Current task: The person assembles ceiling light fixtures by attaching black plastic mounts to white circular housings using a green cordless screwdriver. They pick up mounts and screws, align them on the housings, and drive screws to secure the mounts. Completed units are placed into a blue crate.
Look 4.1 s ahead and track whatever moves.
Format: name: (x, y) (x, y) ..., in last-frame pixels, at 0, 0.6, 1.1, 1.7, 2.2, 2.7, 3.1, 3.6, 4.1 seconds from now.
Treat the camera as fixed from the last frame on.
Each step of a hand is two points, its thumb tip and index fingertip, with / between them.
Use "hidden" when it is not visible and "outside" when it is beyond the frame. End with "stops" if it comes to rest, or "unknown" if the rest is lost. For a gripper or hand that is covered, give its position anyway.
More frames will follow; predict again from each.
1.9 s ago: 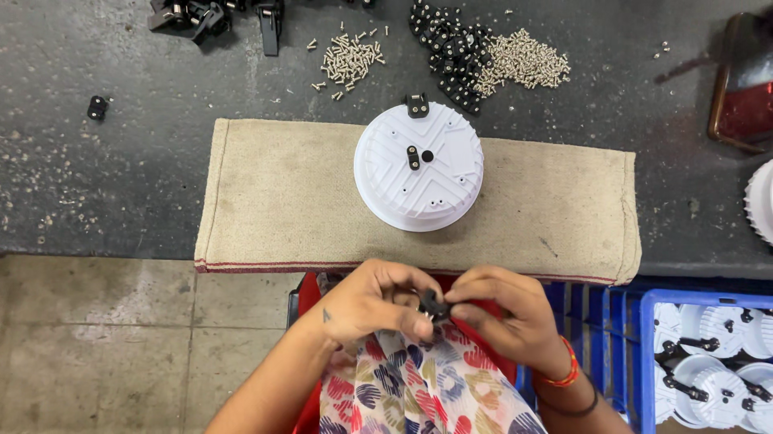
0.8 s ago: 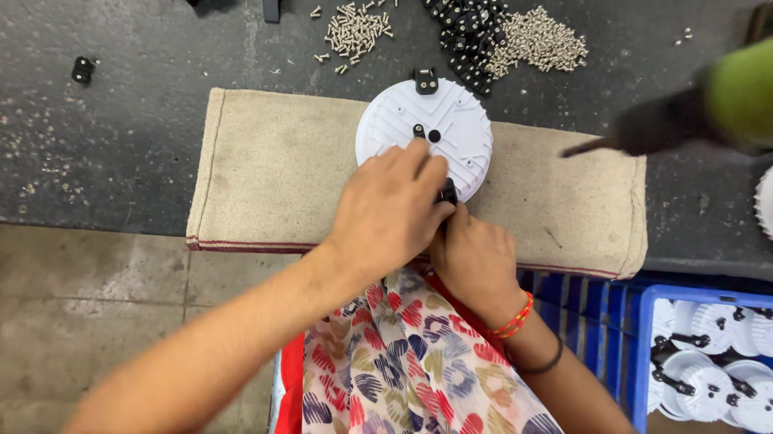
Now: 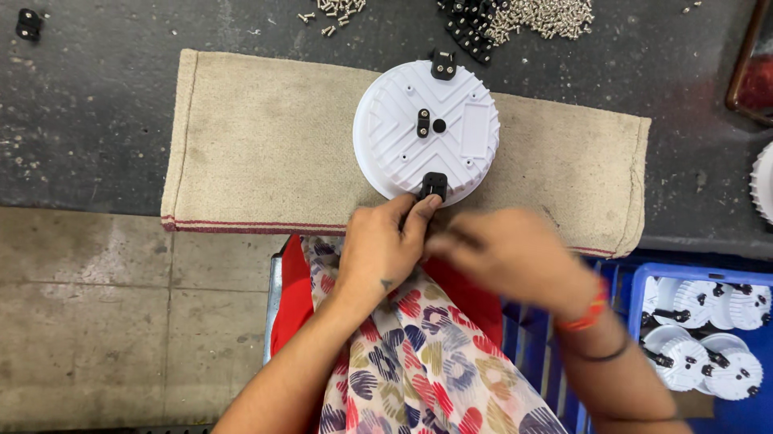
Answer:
black spring clip mount: (432, 188) (444, 176) stops
small silver screw: hidden hidden hidden hidden (538, 48) (448, 160) (454, 165) stops
left hand: (436, 199)/(425, 224) (444, 188)/(440, 225) stops
right hand: (452, 241)/(460, 236) (554, 36)/(556, 26) (550, 45)/(553, 35) (547, 52)/(547, 41) (540, 48)/(542, 46) (468, 171)/(460, 157) (519, 153)/(493, 132) (505, 49)/(511, 36) (509, 48)/(509, 46)

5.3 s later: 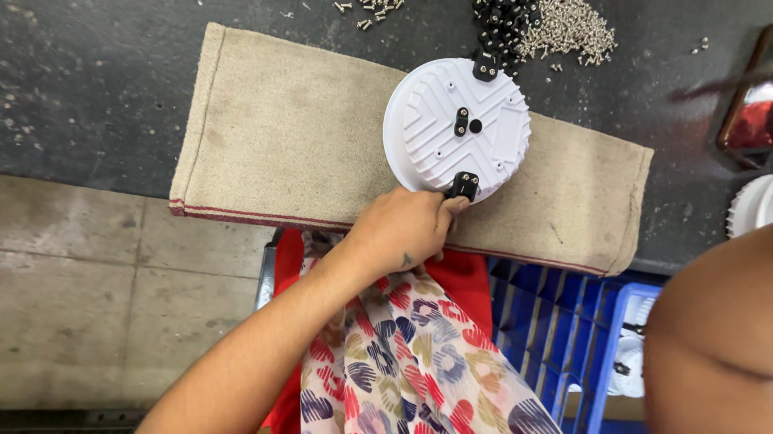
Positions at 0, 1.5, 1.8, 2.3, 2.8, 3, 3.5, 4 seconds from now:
white round housing: (457, 131) (457, 131) (457, 131) (457, 131) (457, 131) (457, 148) (458, 148) (481, 252)
black spring clip mount: (464, 187) (471, 184) (472, 183) (474, 185) (470, 183) (461, 195) (422, 174) (412, 274)
green electric screwdriver: hidden (646, 181) (635, 169) (638, 165) (647, 148) (690, 140) outside outside
left hand: (456, 201)/(446, 228) (469, 195)/(447, 229) (471, 195)/(448, 230) (471, 198)/(448, 226) (467, 198)/(445, 236) (468, 207)/(440, 224) (439, 215)/(374, 189) (411, 304)/(411, 227)
right hand: (734, 209)/(751, 182) (696, 150)/(731, 118) (698, 140)/(729, 107) (682, 136)/(703, 114) (679, 115)/(711, 89) outside outside (507, 275)/(486, 217)

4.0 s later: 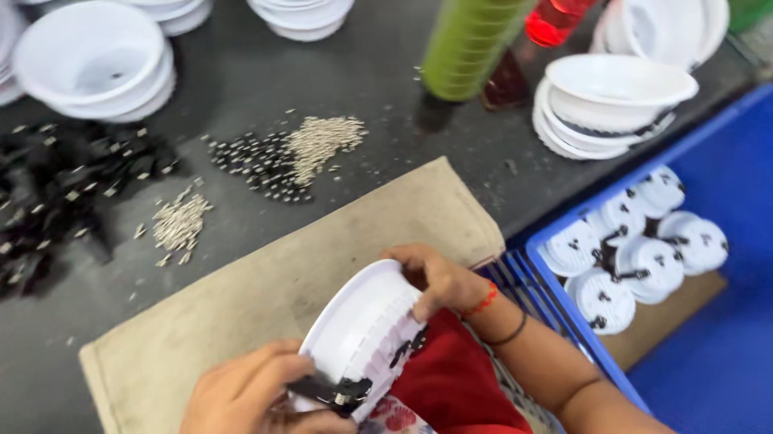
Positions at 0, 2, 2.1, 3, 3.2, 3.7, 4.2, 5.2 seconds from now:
left hand: (347, 416)/(307, 358) (109, 51)/(131, 51) outside/(67, 47) outside/(39, 329) outside/(29, 337) outside/(37, 332) outside/(83, 332) (134, 64)/(120, 62)

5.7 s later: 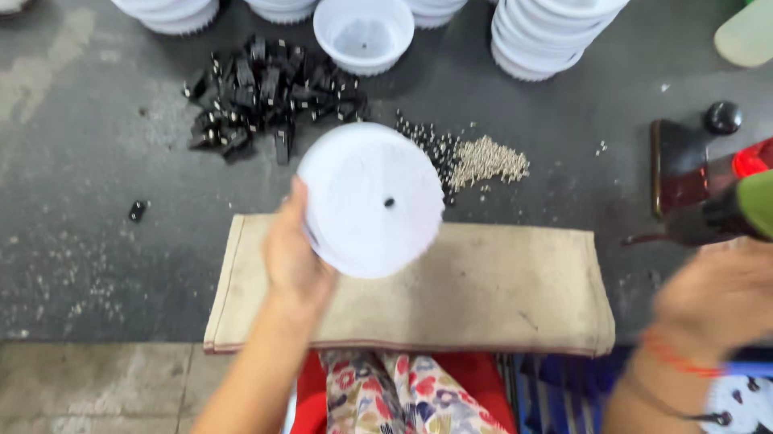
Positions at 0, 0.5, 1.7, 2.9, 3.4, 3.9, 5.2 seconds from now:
green electric screwdriver: (731, 213) (698, 205) (603, 202) (594, 233) (642, 226) (638, 204) (603, 213)
white round housing: (370, 200) (423, 285) stops
small black two-screw clamp: hidden hidden hidden (429, 203) (432, 229) (415, 242) (440, 264)
left hand: (296, 182)/(333, 166) (389, 364)/(361, 307) (435, 187)/(439, 171) (436, 211)/(430, 201) (430, 236)/(437, 226) (423, 243)/(416, 235) (432, 269)/(436, 268)
right hand: (768, 253)/(749, 226) (758, 182)/(755, 147) (554, 183)/(590, 170) (535, 211)/(585, 181) (582, 207)/(617, 195) (579, 184)/(611, 174) (540, 188)/(578, 180)

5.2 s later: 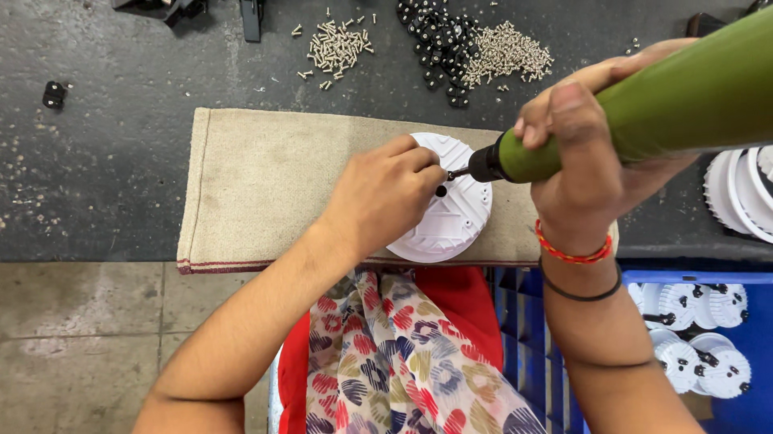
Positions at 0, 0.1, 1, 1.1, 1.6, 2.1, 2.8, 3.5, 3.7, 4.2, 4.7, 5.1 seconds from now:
green electric screwdriver: (640, 116) (640, 117) (637, 104) (637, 103) (635, 111) (616, 74) (689, 123) (650, 165) (643, 169) (644, 168) (637, 154) (667, 153)
white round housing: (432, 198) (432, 198) (434, 196) (434, 196) (435, 197) (434, 197) (428, 178) (416, 171) stops
black spring clip mount: hidden hidden hidden hidden hidden hidden hidden hidden hidden (262, 22) (262, 26) (244, 24)
left hand: (429, 184)/(433, 183) (428, 182)/(431, 184) (416, 165)/(425, 140) (417, 165)/(426, 140) (420, 166)/(430, 141) (416, 159)/(417, 139) (443, 221)/(452, 137) (291, 43)/(266, 12) (297, 38)/(265, 10) (281, 25)/outside (278, 24)/outside (264, 16)/outside
right hand: (575, 84)/(622, 74) (570, 87)/(623, 74) (601, 65)/(649, 50) (607, 58)/(655, 44) (622, 68)/(667, 56) (593, 49)/(625, 30) (703, 81)/(751, 46) (556, 168)/(589, 147) (547, 173)/(580, 153) (564, 162)/(600, 138) (529, 168)/(567, 146) (604, 144)/(632, 129)

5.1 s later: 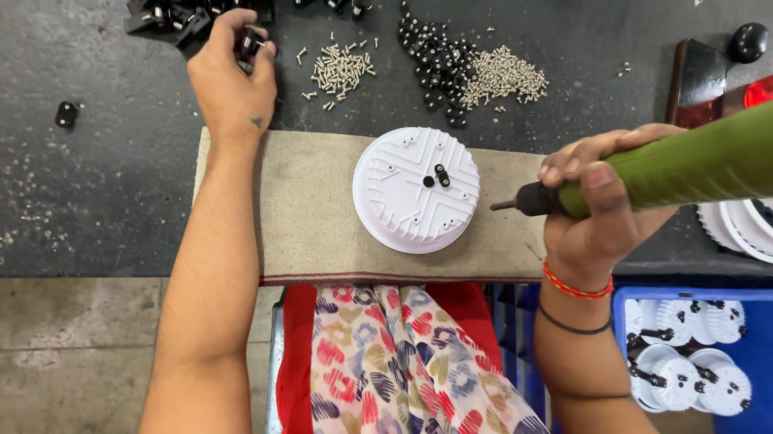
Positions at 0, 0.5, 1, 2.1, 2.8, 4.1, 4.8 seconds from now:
green electric screwdriver: (658, 172) (673, 181) (680, 128) stops
black spring clip mount: (249, 45) (237, 46) (239, 54) (405, 293) (413, 289) (409, 230) (406, 221)
left hand: (268, 37)/(252, 1) (257, 35)/(238, 2) (257, 45)/(241, 7) (408, 310)/(425, 282) (422, 313)/(409, 286) (411, 243)/(400, 257) (406, 236)/(414, 267)
right hand: (597, 164)/(624, 149) (586, 184)/(609, 163) (607, 207)/(577, 195) (421, 309)/(431, 305) (420, 314)/(427, 287) (400, 278)/(412, 270) (515, 107)/(506, 102)

